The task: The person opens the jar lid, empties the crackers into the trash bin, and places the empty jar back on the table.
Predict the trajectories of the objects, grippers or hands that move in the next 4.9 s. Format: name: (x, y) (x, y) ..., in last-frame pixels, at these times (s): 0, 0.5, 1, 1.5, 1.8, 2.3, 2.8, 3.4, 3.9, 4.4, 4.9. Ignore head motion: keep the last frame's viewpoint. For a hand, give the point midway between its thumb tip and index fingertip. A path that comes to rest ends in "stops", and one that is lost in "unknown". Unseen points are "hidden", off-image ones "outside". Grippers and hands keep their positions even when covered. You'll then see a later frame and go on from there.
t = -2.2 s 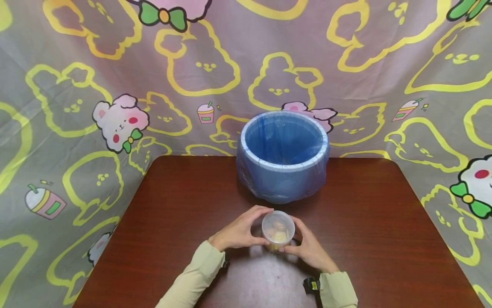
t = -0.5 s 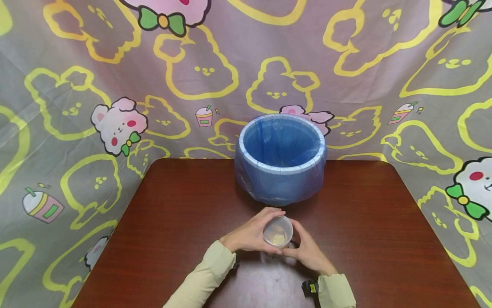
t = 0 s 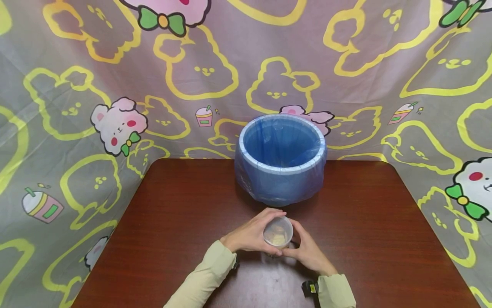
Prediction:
left hand: (284, 235) (282, 236) (281, 235) (277, 235) (275, 234) (271, 233) (268, 231) (268, 230) (270, 231) (274, 233) (277, 234)

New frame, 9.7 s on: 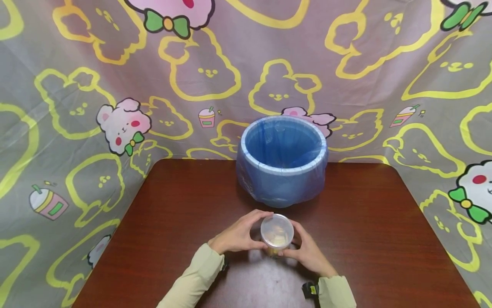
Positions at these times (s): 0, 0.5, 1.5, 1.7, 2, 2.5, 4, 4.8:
left hand: (271, 232) (272, 232) (281, 236) (282, 236) (282, 237) (283, 237) (279, 237) (273, 235)

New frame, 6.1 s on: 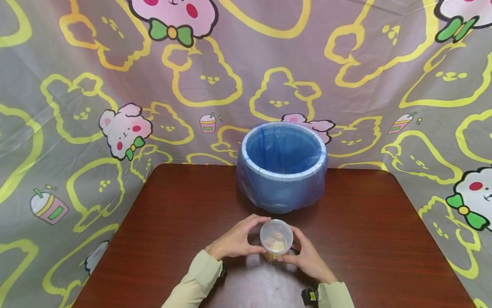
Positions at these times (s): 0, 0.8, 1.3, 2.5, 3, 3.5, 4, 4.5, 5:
left hand: (268, 237) (272, 238) (281, 240) (284, 241) (281, 241) (276, 240) (271, 239) (268, 236) (267, 236)

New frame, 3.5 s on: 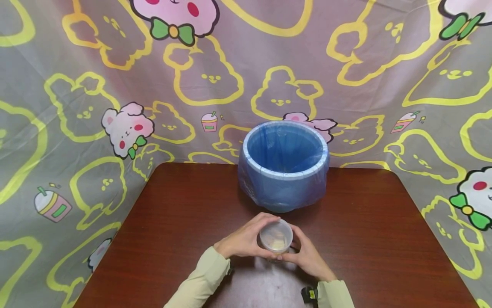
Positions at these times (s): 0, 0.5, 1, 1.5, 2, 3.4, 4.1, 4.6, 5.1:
clear round plastic jar lid: (276, 235) (276, 235) (277, 234) (277, 234) (276, 234) (278, 235) (276, 234) (274, 229) (267, 226)
left hand: (277, 239) (273, 238) (269, 235) (268, 235) (271, 235) (284, 239) (283, 236) (281, 233) (275, 228)

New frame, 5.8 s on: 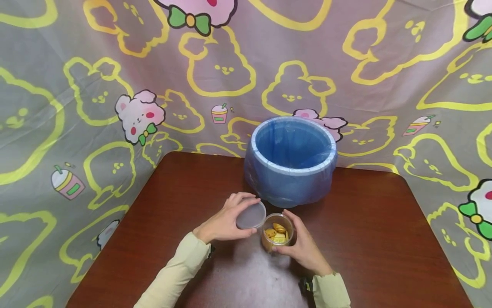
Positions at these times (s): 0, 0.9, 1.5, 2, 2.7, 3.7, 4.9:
clear round plastic jar lid: (251, 215) (235, 210) (230, 210) (223, 209) (216, 210) (211, 213) (210, 214)
left hand: (258, 217) (242, 211) (236, 212) (231, 213) (224, 213) (218, 215) (217, 214)

